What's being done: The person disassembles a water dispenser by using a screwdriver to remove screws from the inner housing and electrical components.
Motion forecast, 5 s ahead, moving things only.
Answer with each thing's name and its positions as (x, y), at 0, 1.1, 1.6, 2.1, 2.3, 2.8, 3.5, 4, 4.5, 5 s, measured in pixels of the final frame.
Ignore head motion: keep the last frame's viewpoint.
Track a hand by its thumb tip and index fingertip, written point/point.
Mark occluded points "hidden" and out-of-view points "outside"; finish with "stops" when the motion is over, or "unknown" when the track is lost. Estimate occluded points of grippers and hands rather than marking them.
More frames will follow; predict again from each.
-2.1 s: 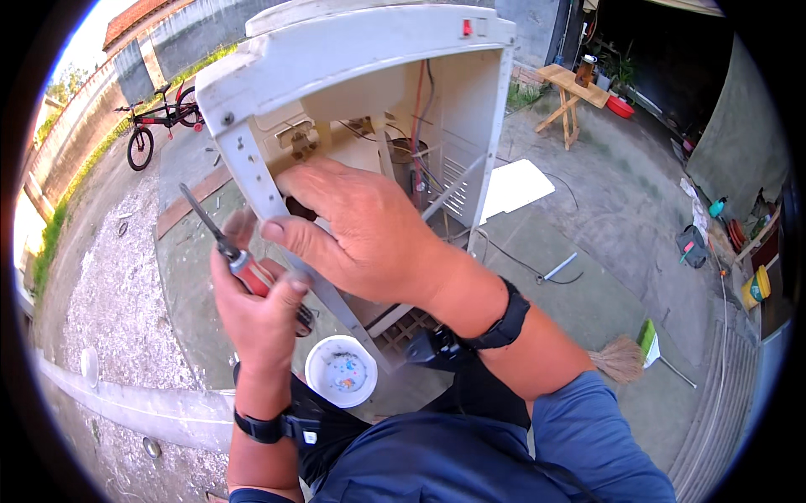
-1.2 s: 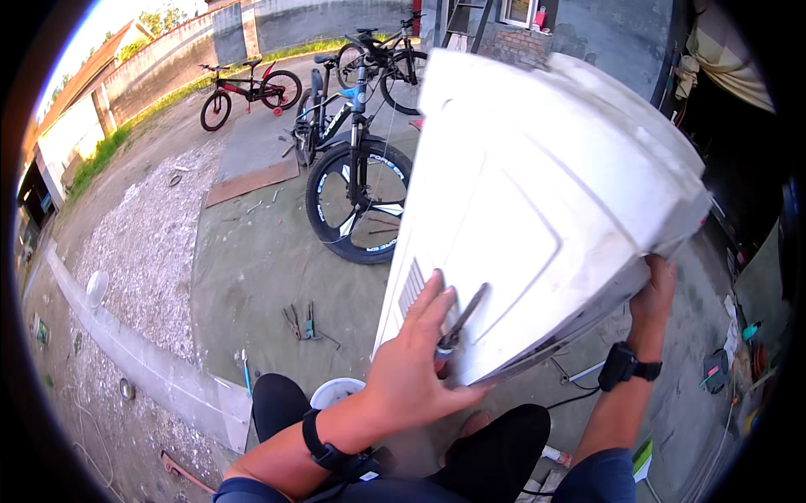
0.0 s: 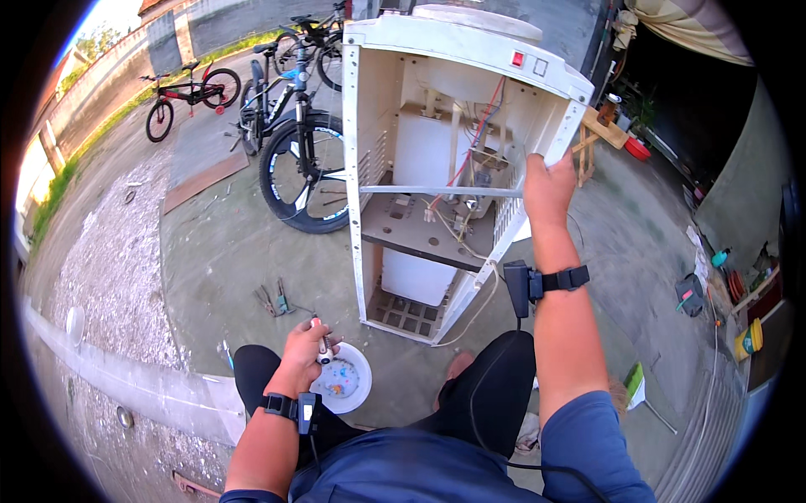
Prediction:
white water dispenser: (447, 189) (428, 190) (435, 193) (432, 198) (433, 189) (435, 182) (442, 185) (461, 192) (476, 192) (474, 188)
screwdriver with stars-and-stripes handle: (322, 345) (312, 344) (296, 351) (352, 295) (398, 243) (443, 228) (376, 195) (422, 77) stops
left hand: (327, 328)/(324, 323) (321, 342)/(313, 334) (311, 355)/(299, 342) (360, 317)/(346, 275) (403, 266)/(390, 220) (445, 254)/(443, 210) (417, 198)/(403, 190) (480, 71)/(460, 75) (480, 65)/(463, 70) (484, 65)/(467, 70)
right hand: (537, 156)/(548, 131) (539, 171)/(553, 148) (541, 176)/(553, 153) (527, 176)/(539, 148) (525, 179)/(545, 144) (523, 178)/(546, 143) (521, 176)/(534, 155) (514, 187)/(551, 142) (511, 185)/(550, 140) (516, 167)/(577, 125)

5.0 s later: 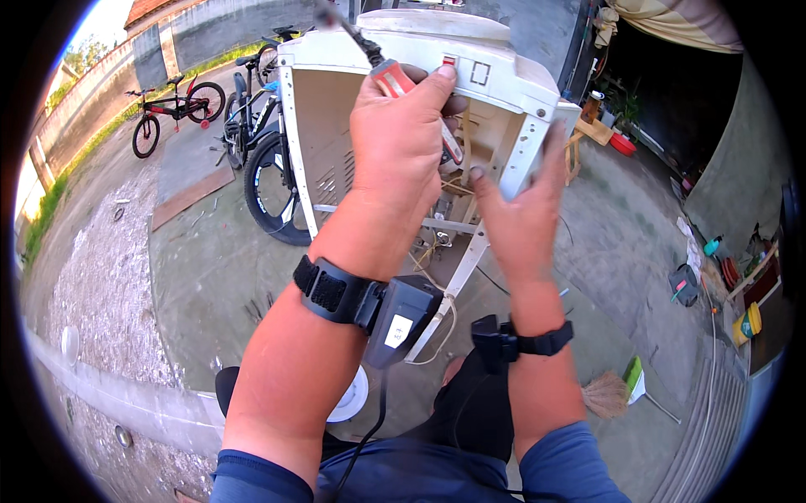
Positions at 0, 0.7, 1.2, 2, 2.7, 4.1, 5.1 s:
white water dispenser: (447, 195) (407, 181) (383, 182) (375, 163) (375, 155) (386, 188) (387, 189)
screwdriver with stars-and-stripes handle: (392, 79) (322, 200) (293, 235) (310, 234) (311, 239) (206, 177) (211, 117)
left hand: (450, 66)/(433, 73) (357, 193)/(352, 194) (314, 227)/(303, 217) (324, 227)/(316, 216) (323, 231)/(314, 216) (209, 212)/(195, 177) (202, 157)/(198, 122)
right hand: (491, 170)/(552, 122) (509, 91)/(488, 54) (507, 84)/(491, 24) (516, 77)/(528, 13) (518, 79)/(541, 15) (492, 97)/(490, 39) (487, 98)/(486, 38)

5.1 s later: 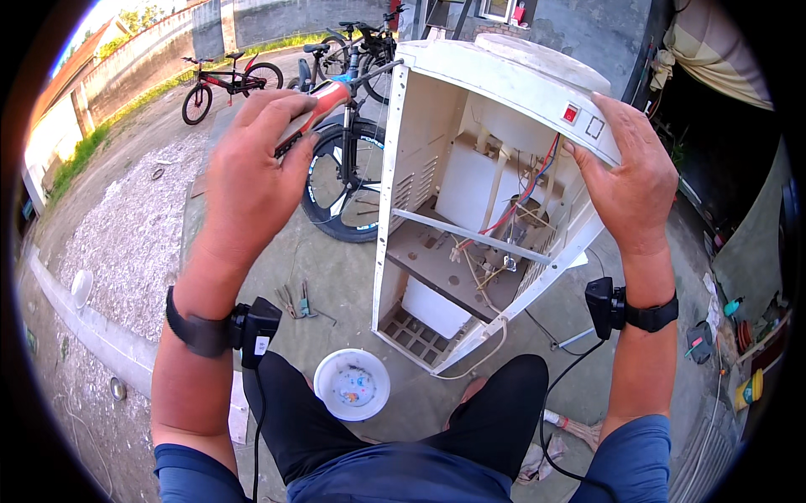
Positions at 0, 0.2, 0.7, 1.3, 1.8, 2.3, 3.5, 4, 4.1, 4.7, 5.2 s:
screwdriver with stars-and-stripes handle: (324, 101) (326, 78) (321, 80) (320, 67) (321, 65) (318, 66) (315, 62) (321, 61) (316, 65) (308, 56) (364, 68)
left hand: (305, 139)/(309, 102) (286, 110)/(313, 84) (302, 94)/(287, 52) (289, 76)/(267, 38) (301, 71)/(274, 31) (303, 71)/(268, 38) (298, 66)/(263, 35) (293, 70)/(264, 26) (296, 74)/(268, 24) (269, 38)/(247, 36) (380, 68)/(371, 53)

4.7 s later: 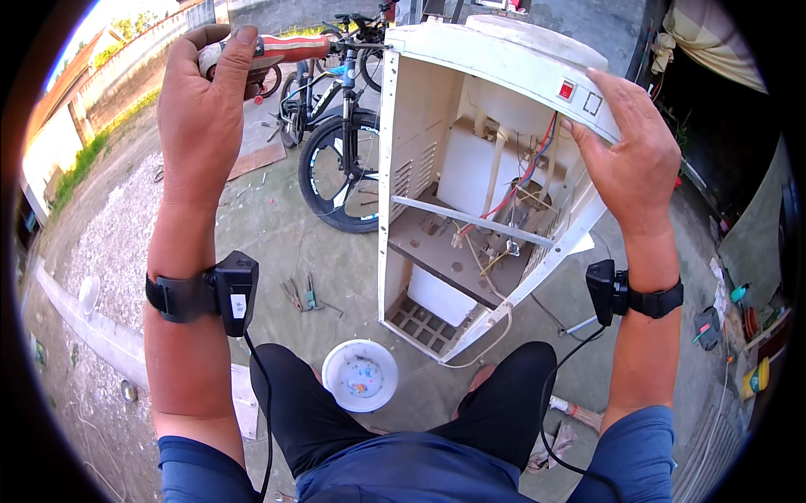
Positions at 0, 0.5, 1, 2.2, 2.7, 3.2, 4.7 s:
white water dispenser: (482, 197) (485, 196) (488, 194) hidden hidden (486, 232) (547, 227)
screwdriver with stars-and-stripes handle: (296, 48) (354, 57) hidden (342, 340) (339, 380) (339, 319) (616, 191)
left hand: (254, 33)/(234, 33) (371, 56)/(361, 41) (388, 46)/(373, 43) (364, 283)/(362, 284) (351, 341)/(341, 327) (333, 293)/(331, 288) (564, 238)/(593, 209)

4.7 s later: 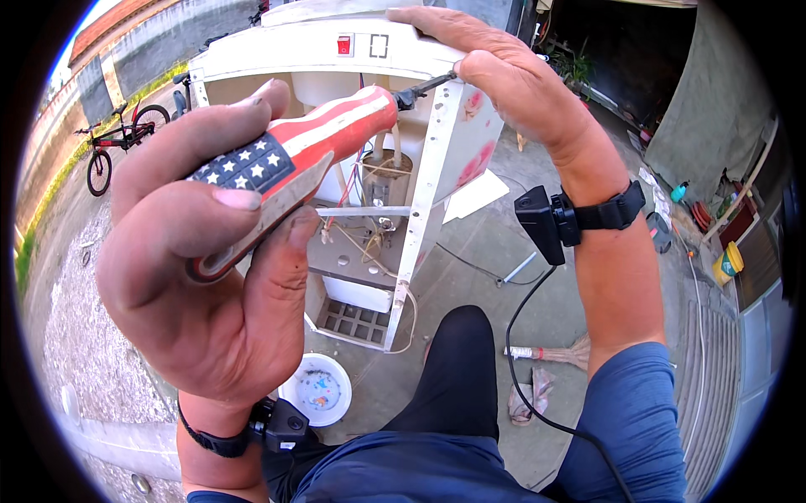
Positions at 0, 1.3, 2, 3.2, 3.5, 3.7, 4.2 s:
white water dispenser: (378, 195) (348, 149) (349, 117) (395, 194) (391, 194) (387, 193) (390, 210)
screwdriver with stars-and-stripes handle: (330, 131) (399, 164) (423, 123) (377, 123) (386, 112) (405, 103) (401, 99)
small metal screw: (455, 74) (467, 74) (466, 68) (475, 69) (483, 69) (487, 67) (479, 74)
left hand: (302, 216)/(234, 184) (350, 305)/(388, 336) (350, 301)/(399, 314) (302, 215)/(342, 112) (327, 207)/(338, 86) (333, 211)/(362, 80) (306, 192)/(344, 47)
right hand: (455, 65)/(401, 17) (429, 79)/(413, 14) stops

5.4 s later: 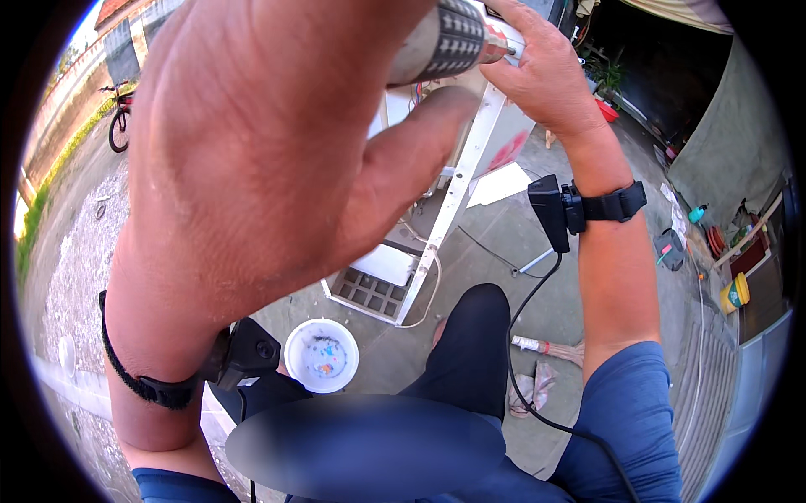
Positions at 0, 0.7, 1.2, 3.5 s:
white water dispenser: (422, 207) (367, 267) (430, 145) (479, 170)
screwdriver with stars-and-stripes handle: (466, 38) (301, 261) (272, 315) (403, 314)
left hand: (378, 75)/outside (294, 100)/(273, 57) (251, 264)/(251, 259) (432, 276)/(439, 270)
right hand: (477, 52)/outside (484, 30)/outside (559, 10)/outside outside

